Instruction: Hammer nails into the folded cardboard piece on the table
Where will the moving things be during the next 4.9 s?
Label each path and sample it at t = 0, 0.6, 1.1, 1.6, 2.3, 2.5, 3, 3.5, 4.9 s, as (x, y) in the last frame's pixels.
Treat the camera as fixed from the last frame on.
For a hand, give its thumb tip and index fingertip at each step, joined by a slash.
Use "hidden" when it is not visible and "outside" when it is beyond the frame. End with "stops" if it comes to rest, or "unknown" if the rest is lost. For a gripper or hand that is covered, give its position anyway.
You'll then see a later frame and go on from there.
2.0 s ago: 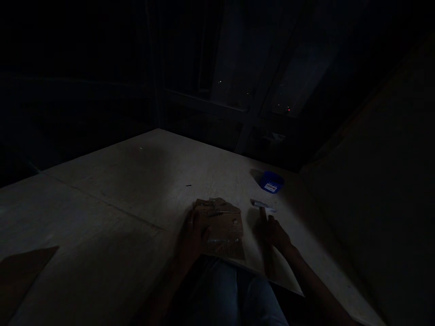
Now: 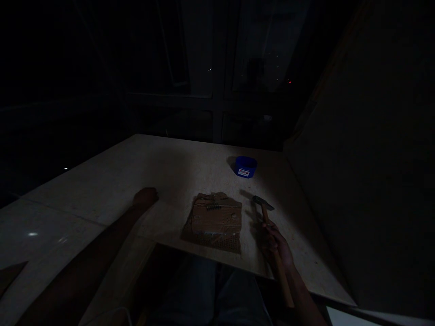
hammer with wooden handle: (273, 241) (273, 240) (275, 241) (272, 241) (273, 241) (272, 241) (269, 240) (218, 226) (220, 226)
single small nail: (167, 195) (180, 207) (200, 207) (203, 209) (207, 207) (207, 207) (206, 208) hidden hidden
left hand: (157, 196)/(155, 198) (182, 210)/(178, 205) (199, 210)/(199, 208) (202, 210)/(204, 207) (205, 209)/(209, 207) (204, 210)/(208, 207) (205, 212)/(206, 203) (205, 212)/(206, 205) (208, 215)/(207, 212)
right hand: (267, 228)/(266, 223) (266, 228)/(265, 223) (268, 227)/(269, 220) (266, 228)/(267, 222) (266, 228)/(267, 223) (265, 228)/(267, 222) (263, 228)/(269, 221) (218, 232)/(211, 217) (221, 233)/(209, 222)

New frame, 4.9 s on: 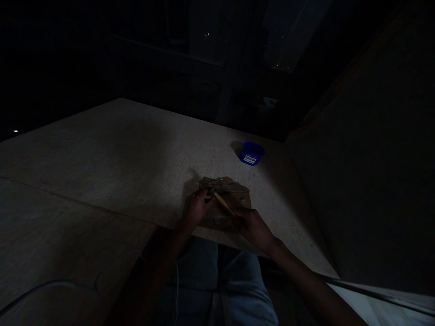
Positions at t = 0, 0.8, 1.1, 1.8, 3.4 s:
hammer with wooden handle: (235, 214) (248, 245) (253, 260) (253, 269) (199, 251)
left hand: (213, 200)/(213, 197) (208, 199)/(207, 184) (219, 198)/(221, 185) (219, 194)/(219, 182) (217, 276)/(206, 258)
right hand: (234, 220)/(221, 209) (240, 237)/(238, 219) (249, 254)/(249, 233) (251, 269)/(247, 247) (196, 237)/(191, 217)

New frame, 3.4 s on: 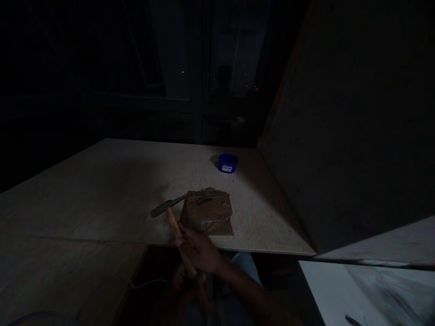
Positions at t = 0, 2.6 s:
hammer with wooden handle: (185, 254) (237, 217)
left hand: (203, 272)/(196, 262) (243, 231)/(236, 229)
right hand: (179, 240)/(174, 225) (255, 254)/(251, 242)

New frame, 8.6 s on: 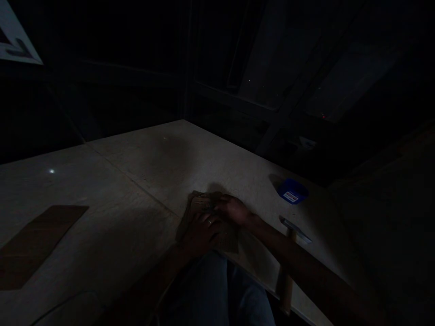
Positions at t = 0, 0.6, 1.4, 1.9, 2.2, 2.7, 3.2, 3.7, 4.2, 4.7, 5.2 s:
small bunch of dark nails: hidden hidden (218, 193) (205, 192) (198, 191) (187, 190) stops
small bunch of dark nails: hidden hidden hidden hidden hidden hidden hidden (211, 203) (197, 189) stops
right hand: (215, 210)/(209, 210) (218, 211)/(213, 212) (218, 194)/(216, 192) unknown

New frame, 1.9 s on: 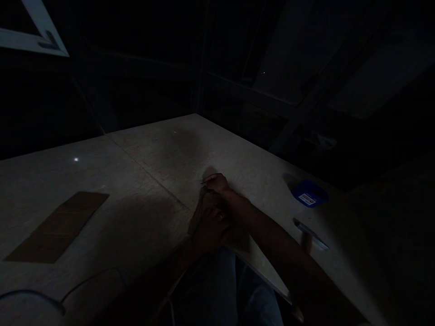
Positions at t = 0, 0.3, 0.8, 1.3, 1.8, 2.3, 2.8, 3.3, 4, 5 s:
folded cardboard piece: (219, 219) (219, 219) (219, 219) (219, 219) (219, 219) (219, 219) (219, 219) (219, 219) (219, 219) (229, 216)
small bunch of dark nails: (218, 187) (210, 186) (199, 184) stops
small bunch of dark nails: hidden hidden hidden hidden (223, 199) (208, 184) stops
single small nail: hidden hidden hidden hidden hidden hidden hidden hidden (190, 187) (178, 196)
left hand: (232, 231)/(234, 223) (231, 231)/(233, 222) (232, 232)/(236, 223) (230, 230)/(232, 225) (231, 231)/(234, 226) (232, 230)/(234, 224) (232, 231)/(234, 224) (229, 229)/(230, 228) (231, 229)/(231, 226) (221, 211)/(216, 196)

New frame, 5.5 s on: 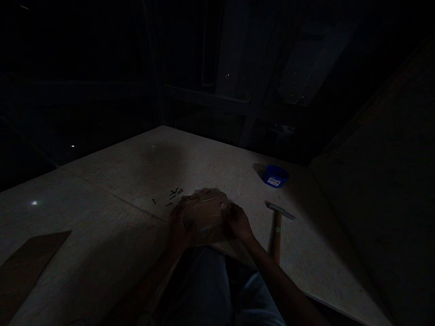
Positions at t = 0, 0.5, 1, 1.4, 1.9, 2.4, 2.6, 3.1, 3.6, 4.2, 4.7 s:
folded cardboard piece: (205, 216) (206, 217) (207, 217) (210, 214) (208, 216) (208, 217) (217, 217) (251, 220) (269, 226) stops
hammer with wooden handle: (276, 238) (276, 238) (276, 238) (276, 238) (276, 238) (276, 238) (276, 238) (283, 244) (322, 253) (321, 242) (321, 244)
left hand: (195, 220)/(188, 204) (194, 216)/(189, 205) (195, 217)/(191, 205) (194, 217)/(191, 204) (192, 221)/(199, 211) (200, 222)/(201, 211) (210, 224)/(210, 213) (242, 222)/(242, 213) (262, 227)/(259, 214) (281, 243)/(281, 224) (281, 249)/(277, 224)
right hand: (225, 211)/(224, 206) (228, 221)/(230, 217) (228, 222)/(231, 212) (232, 223)/(235, 214) (230, 221)/(230, 208) (213, 226)/(209, 215) (231, 227)/(226, 213) (273, 234)/(278, 227) (313, 238)/(306, 234) (311, 227)/(307, 222) (310, 233)/(307, 223)

